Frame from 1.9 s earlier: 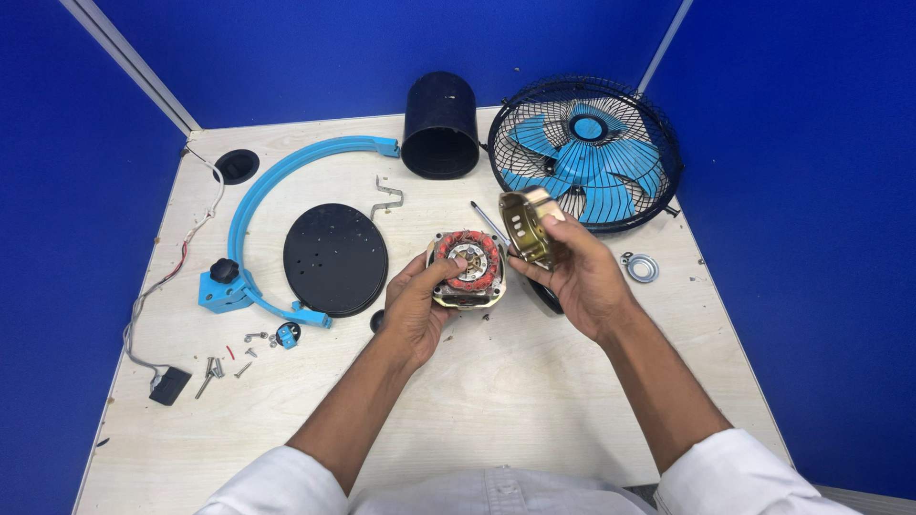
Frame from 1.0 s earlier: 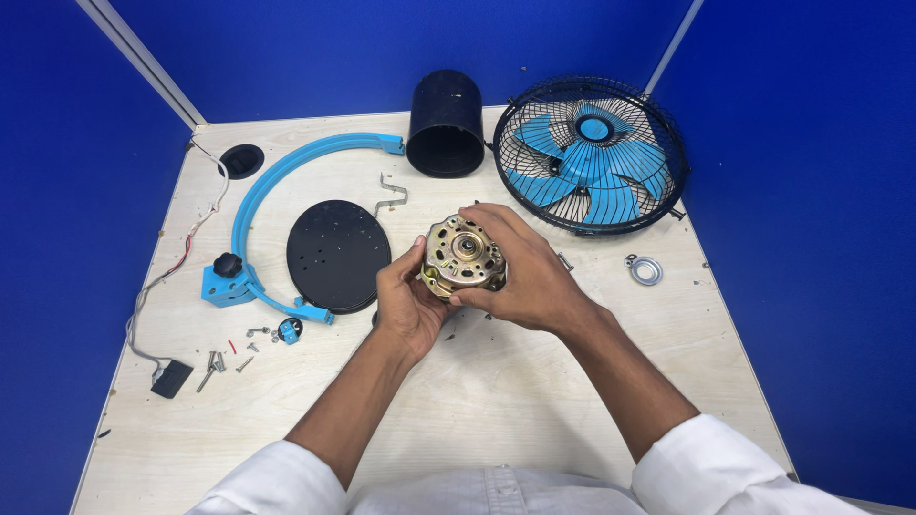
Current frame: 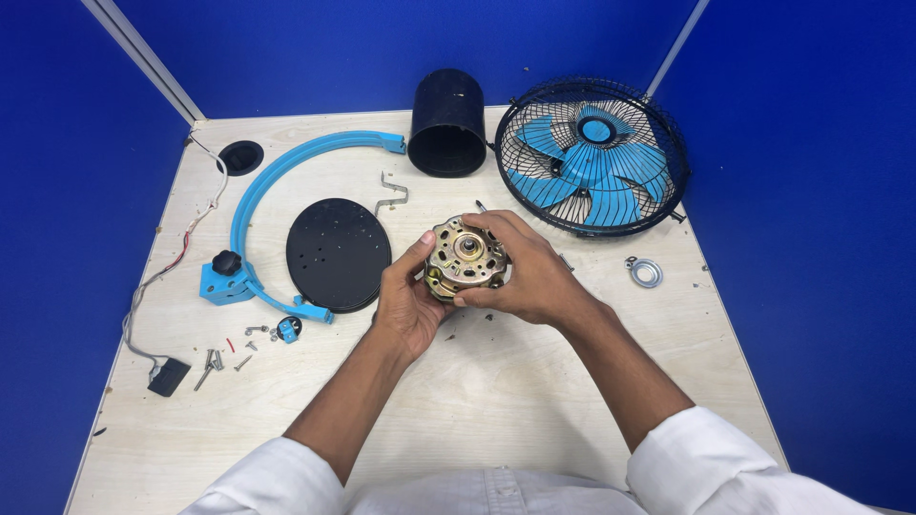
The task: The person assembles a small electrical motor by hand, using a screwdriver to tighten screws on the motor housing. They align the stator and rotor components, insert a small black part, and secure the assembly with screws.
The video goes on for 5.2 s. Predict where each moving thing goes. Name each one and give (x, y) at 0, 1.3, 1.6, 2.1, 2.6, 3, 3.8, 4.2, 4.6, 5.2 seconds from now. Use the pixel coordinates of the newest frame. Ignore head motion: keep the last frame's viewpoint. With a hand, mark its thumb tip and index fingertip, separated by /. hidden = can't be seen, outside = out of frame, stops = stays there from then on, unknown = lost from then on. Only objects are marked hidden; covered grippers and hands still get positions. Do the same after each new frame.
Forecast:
deep brass rear motor cover: (467, 256) (457, 255) (460, 258) (452, 260) (451, 263) (448, 264) (444, 265) (444, 273) (462, 270) (462, 257)
left hand: (424, 234)/(452, 246) (423, 237)/(444, 248) (427, 242)/(445, 257) (416, 244)/(443, 251) (413, 246)/(446, 251) (415, 244)/(445, 250) (414, 250)/(440, 255) (419, 256)/(441, 258) (438, 257)/(449, 243) (436, 242)/(450, 243)
right hand: (461, 310)/(465, 221) (483, 252)/(491, 240) (488, 251)/(473, 259) (478, 261)/(483, 241) (472, 266)/(476, 238) (469, 269)/(476, 243) (471, 273)/(478, 243) (470, 279)/(477, 246) (488, 272)/(483, 255) (488, 254)/(479, 250)

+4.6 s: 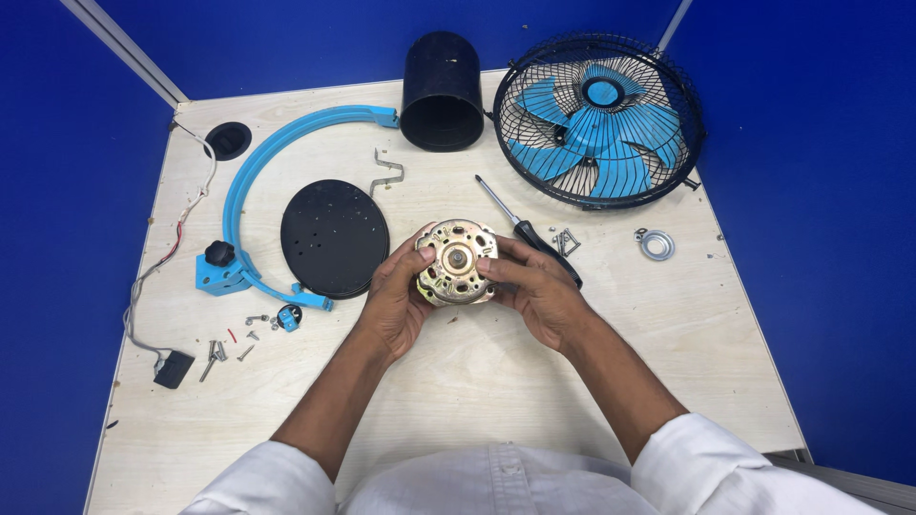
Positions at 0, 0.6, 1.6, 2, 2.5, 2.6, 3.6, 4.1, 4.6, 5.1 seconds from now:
motor stator with red windings and rotor shaft: (457, 272) (456, 276) (453, 277) (451, 277) (466, 261) (465, 261) (467, 253) (472, 261) (458, 264) (450, 262)
deep brass rear motor cover: (457, 260) (456, 247) (453, 251) (451, 254) (466, 256) (465, 256) (488, 261) (494, 271) (479, 274) (467, 273)
left hand: (430, 249)/(443, 232) (426, 233)/(444, 232) (418, 235)/(443, 240) (418, 234)/(444, 237) (454, 251)/(454, 238) (455, 250)/(454, 237) (501, 286)/(442, 230) (508, 296)/(452, 233) (489, 299)/(435, 232) (477, 298)/(431, 227)
right hand: (482, 262)/(479, 242) (481, 244)/(475, 237) (478, 252)/(473, 231) (474, 261)/(473, 228) (487, 258)/(487, 234) (487, 258)/(486, 234) (508, 286)/(505, 289) (506, 294)/(505, 304) (495, 301)/(496, 307) (487, 302)/(481, 301)

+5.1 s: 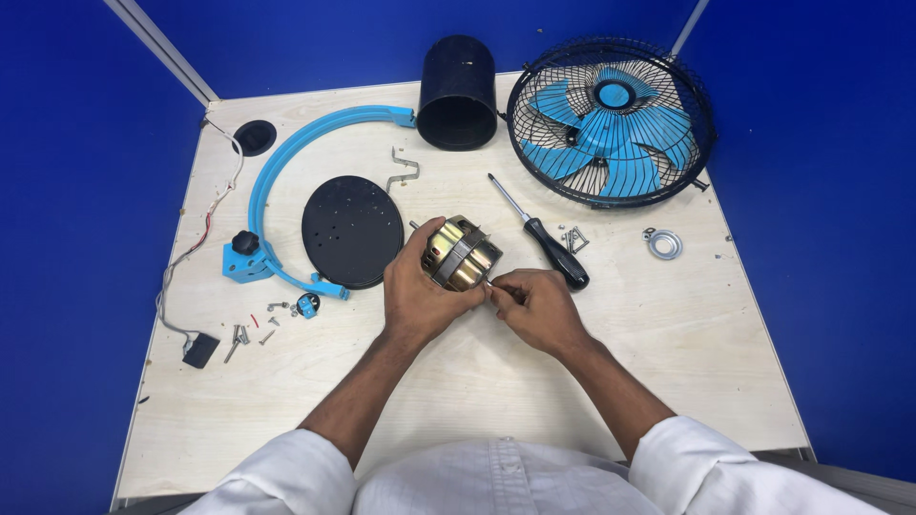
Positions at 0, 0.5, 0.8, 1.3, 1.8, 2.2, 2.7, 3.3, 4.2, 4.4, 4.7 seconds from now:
motor stator with red windings and rotor shaft: (459, 255) (457, 258) (461, 257) (469, 232) (472, 230) (473, 231) (467, 249) (475, 264) (476, 275) stops
deep brass rear motor cover: (475, 266) (473, 271) (477, 269) (480, 255) (485, 251) (485, 252) (481, 267) (475, 295) (479, 300) stops
shallow brass front motor cover: (444, 242) (440, 246) (447, 247) (465, 218) (473, 215) (468, 214) (455, 235) (467, 250) (461, 256) (451, 254) (401, 219)
left hand: (485, 290)/(441, 221) (481, 296)/(447, 223) (483, 296)/(445, 222) (484, 286)/(456, 198) (473, 280)/(439, 202) (472, 280)/(438, 204) (477, 298)/(442, 228) (484, 306)/(465, 240) (488, 282)/(428, 229) (476, 272)/(414, 219) (415, 230)/(379, 205)
right hand: (494, 294)/(489, 293) (484, 294)/(479, 303) (485, 292)/(479, 295) (498, 270)/(484, 271) (492, 278)/(491, 275) (490, 278)/(488, 274) (495, 280)/(481, 277) (487, 261)/(472, 254) (489, 280)/(481, 251) stops

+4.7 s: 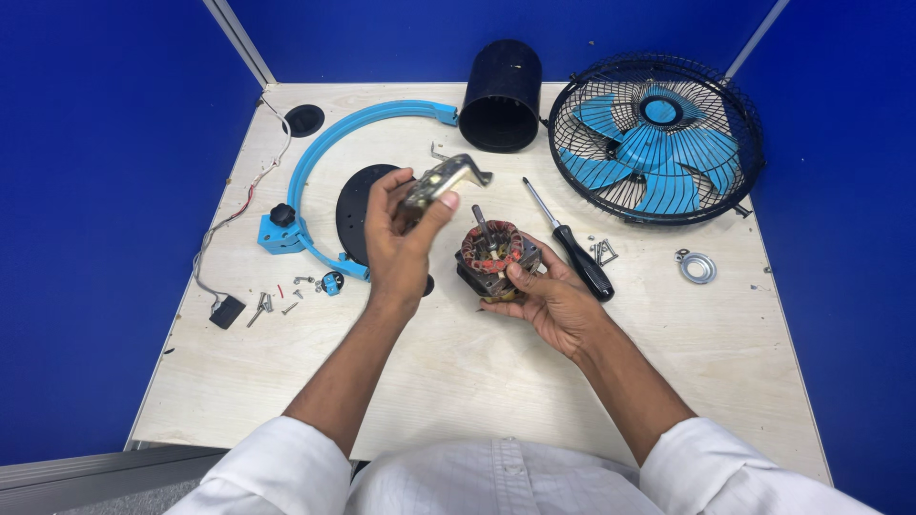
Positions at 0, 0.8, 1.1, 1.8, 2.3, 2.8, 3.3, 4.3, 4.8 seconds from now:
motor stator with red windings and rotor shaft: (495, 257) (530, 247) (515, 247) (465, 265) (437, 277) (433, 277) (430, 280) (458, 279) (461, 279)
deep brass rear motor cover: (499, 289) (530, 279) (516, 280) (477, 297) (451, 309) (447, 308) (444, 312) (469, 307) (471, 308)
shallow brass front motor cover: (438, 183) (462, 239) stops
black round washer with star cutout: (334, 282) (334, 282) (334, 282) (334, 282) (351, 309) (350, 311) (352, 300) (442, 269) (450, 270)
small blue plastic piece: (331, 286) (331, 286) (331, 286) (340, 293) (348, 298) (338, 284) stops
left hand: (448, 204)/(416, 179) (474, 251)/(449, 235) (407, 264)/(403, 255) (337, 294)/(328, 282) (357, 312)/(348, 288) (358, 311)/(341, 302) (361, 303)/(352, 297) (434, 271)/(442, 255) (448, 283)/(439, 260)
right hand: (510, 266)/(508, 237) (546, 257)/(541, 233) (535, 257)/(528, 231) (482, 277)/(477, 246) (455, 286)/(451, 250) (448, 285)/(448, 252) (447, 289)/(444, 253) (470, 291)/(468, 250) (471, 290)/(468, 252)

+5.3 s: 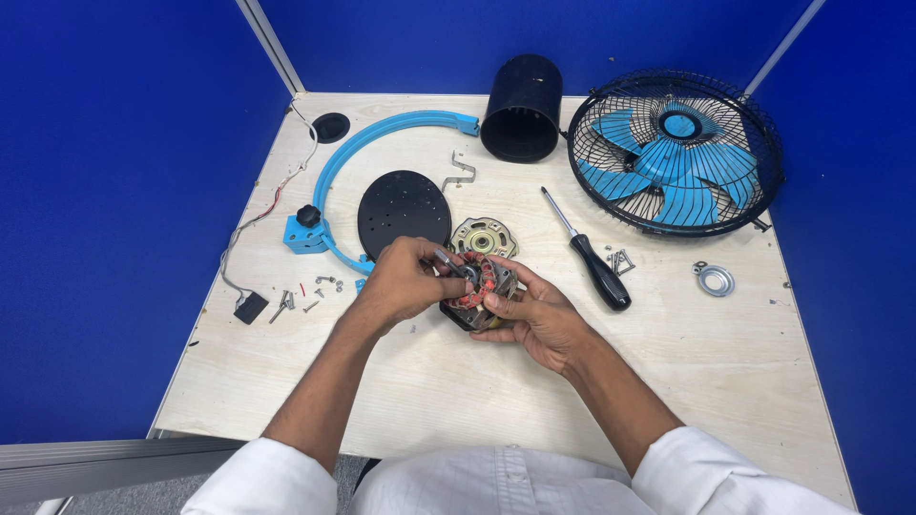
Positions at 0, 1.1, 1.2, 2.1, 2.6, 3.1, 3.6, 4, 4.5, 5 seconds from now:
motor stator with red windings and rotor shaft: (477, 286) (477, 286) (479, 283) (487, 279) (509, 270) (516, 284) (505, 291) (509, 287) (509, 283) (537, 284)
deep brass rear motor cover: (487, 316) (487, 317) (489, 314) (497, 311) (517, 302) (522, 317) (513, 324) (517, 321) (510, 315) (537, 305)
black round washer with star cutout: (465, 275) (405, 274) (416, 306) (421, 297) (421, 297) hidden hidden hidden hidden hidden
left hand: (464, 291)/(455, 272) (398, 268)/(408, 260) (405, 296)/(412, 287) (408, 315)/(405, 302) (431, 330)/(413, 296) (491, 323)/(463, 275) (490, 282)/(511, 269) (504, 287)/(516, 266) (504, 283)/(509, 256) (486, 272)/(477, 240)
right hand: (486, 298)/(484, 261) (492, 295)/(489, 260) (493, 292)/(490, 257) (502, 289)/(499, 257) (526, 280)/(523, 254) (534, 294)/(528, 268) (526, 302)/(518, 264) (535, 295)/(520, 268) (540, 291)/(524, 260) (554, 284)/(557, 255)

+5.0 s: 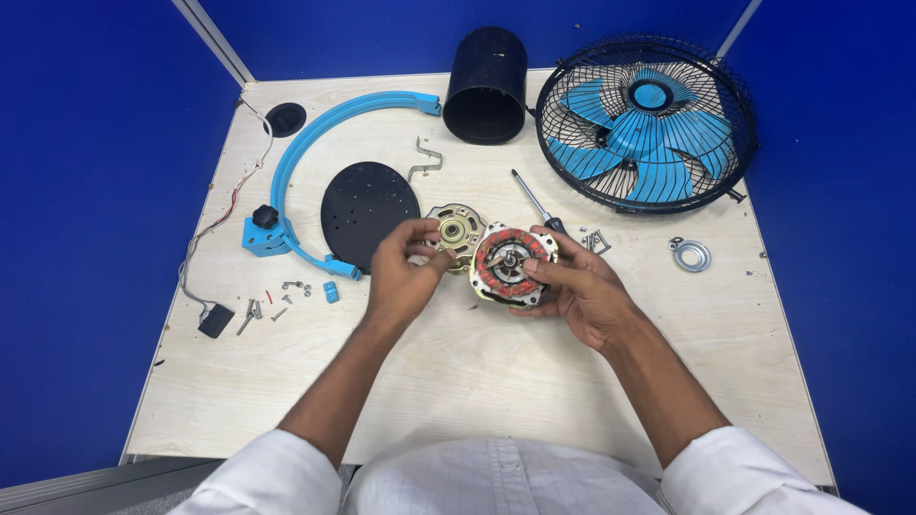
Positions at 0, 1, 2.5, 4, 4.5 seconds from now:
motor stator with red windings and rotor shaft: (512, 265) (512, 242) (497, 258) (426, 264) (438, 263)
deep brass rear motor cover: (514, 286) (544, 246) (513, 258) (455, 261) (468, 271)
shallow brass front motor cover: (454, 233) (450, 234) (459, 256) (405, 273) (419, 259)
left hand: (459, 257)/(448, 223) (457, 268)/(433, 199) (478, 275)/(454, 216) (406, 244)/(448, 242) (427, 234)/(463, 236)
right hand: (529, 265)/(530, 233) (509, 245)/(554, 218) (513, 260)/(513, 229) (467, 291)/(472, 236) (470, 310)/(479, 228)

